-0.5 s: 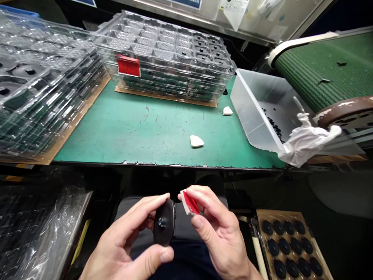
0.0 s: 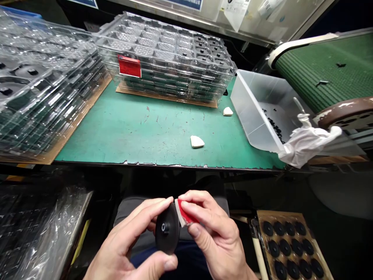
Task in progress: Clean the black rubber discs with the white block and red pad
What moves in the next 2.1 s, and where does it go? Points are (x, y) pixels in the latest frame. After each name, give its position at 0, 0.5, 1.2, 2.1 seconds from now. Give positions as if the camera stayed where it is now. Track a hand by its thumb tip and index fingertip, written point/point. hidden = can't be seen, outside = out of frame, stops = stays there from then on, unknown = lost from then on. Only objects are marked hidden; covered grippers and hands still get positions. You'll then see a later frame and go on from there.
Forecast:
black rubber disc: (167, 228) (172, 230) (175, 234) (177, 236)
red pad with white edge: (184, 212) (187, 214) (193, 220) (200, 229)
left hand: (179, 246)/(170, 203) (181, 253)/(176, 206) (184, 261)/(178, 209) (182, 260)/(180, 207)
right hand: (191, 227)/(183, 207) (195, 229)/(187, 210) (200, 232)/(189, 218) (204, 232)/(193, 220)

